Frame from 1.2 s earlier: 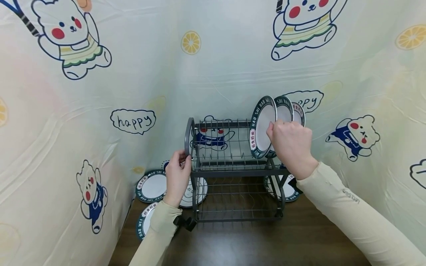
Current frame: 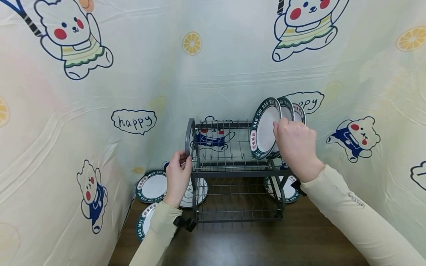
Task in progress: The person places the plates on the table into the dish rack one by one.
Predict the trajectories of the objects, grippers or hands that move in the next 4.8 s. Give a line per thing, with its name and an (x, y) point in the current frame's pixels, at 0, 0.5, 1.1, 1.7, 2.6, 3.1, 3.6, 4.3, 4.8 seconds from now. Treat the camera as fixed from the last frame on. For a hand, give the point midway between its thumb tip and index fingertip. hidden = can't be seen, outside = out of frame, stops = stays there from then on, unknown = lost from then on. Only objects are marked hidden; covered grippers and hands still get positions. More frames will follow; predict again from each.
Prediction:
right hand: (275, 129) (274, 132) (276, 136) (282, 140) (302, 162) (305, 167) (309, 170) (310, 174) (309, 176)

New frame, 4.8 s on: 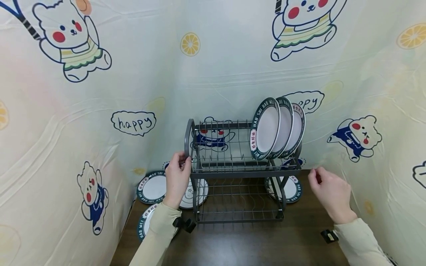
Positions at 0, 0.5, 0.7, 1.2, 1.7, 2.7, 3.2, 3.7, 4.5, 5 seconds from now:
right hand: (309, 177) (308, 178) (308, 179) (306, 180) (304, 183) (301, 188) (299, 190) (298, 195) (296, 200) (293, 204)

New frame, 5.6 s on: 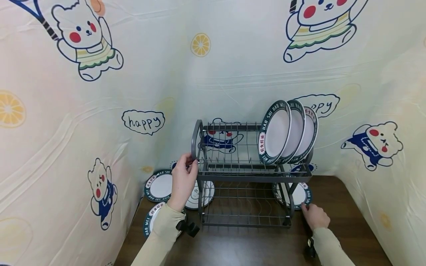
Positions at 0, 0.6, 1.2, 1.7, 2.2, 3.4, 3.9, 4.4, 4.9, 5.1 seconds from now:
small white plate with green lettered rim: (292, 194) (293, 194) (295, 198) (299, 200) (303, 203) (318, 207) (328, 206) (332, 204) (341, 202) (344, 201)
right hand: (300, 211) (301, 212) (304, 213) (309, 215) (313, 218) (332, 227) (343, 227) (349, 226) (362, 225) (366, 223)

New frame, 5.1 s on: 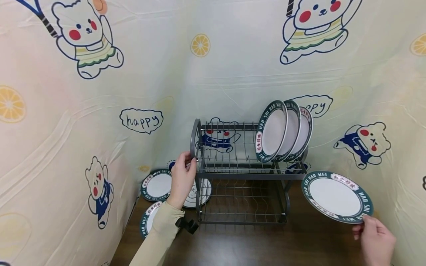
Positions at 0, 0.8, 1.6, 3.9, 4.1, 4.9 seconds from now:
small white plate with green lettered rim: (337, 197) (350, 191) (357, 185) hidden (334, 135) (303, 124)
right hand: (357, 218) (378, 213) (387, 206) unknown

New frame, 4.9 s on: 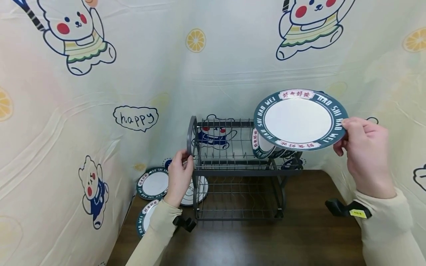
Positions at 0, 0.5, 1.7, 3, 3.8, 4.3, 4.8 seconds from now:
small white plate with green lettered rim: (300, 120) (286, 115) (260, 123) (254, 128) (252, 129) (254, 130) (257, 131)
right hand: (335, 120) (317, 115) (277, 120) (262, 128) (256, 129) (258, 131) (262, 134)

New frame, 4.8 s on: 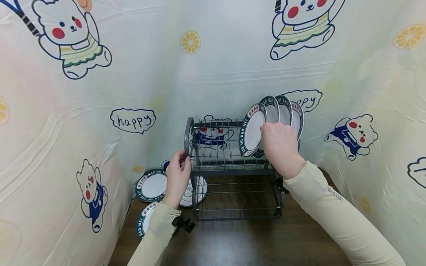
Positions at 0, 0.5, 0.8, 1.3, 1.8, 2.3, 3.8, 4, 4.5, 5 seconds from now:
left hand: (182, 155) (182, 156) (182, 156) (182, 156) (182, 156) (182, 156) (182, 156) (182, 156) (182, 156) (171, 167)
right hand: (259, 134) (260, 131) (262, 132) (267, 133) (278, 138) (292, 144) (292, 157) stops

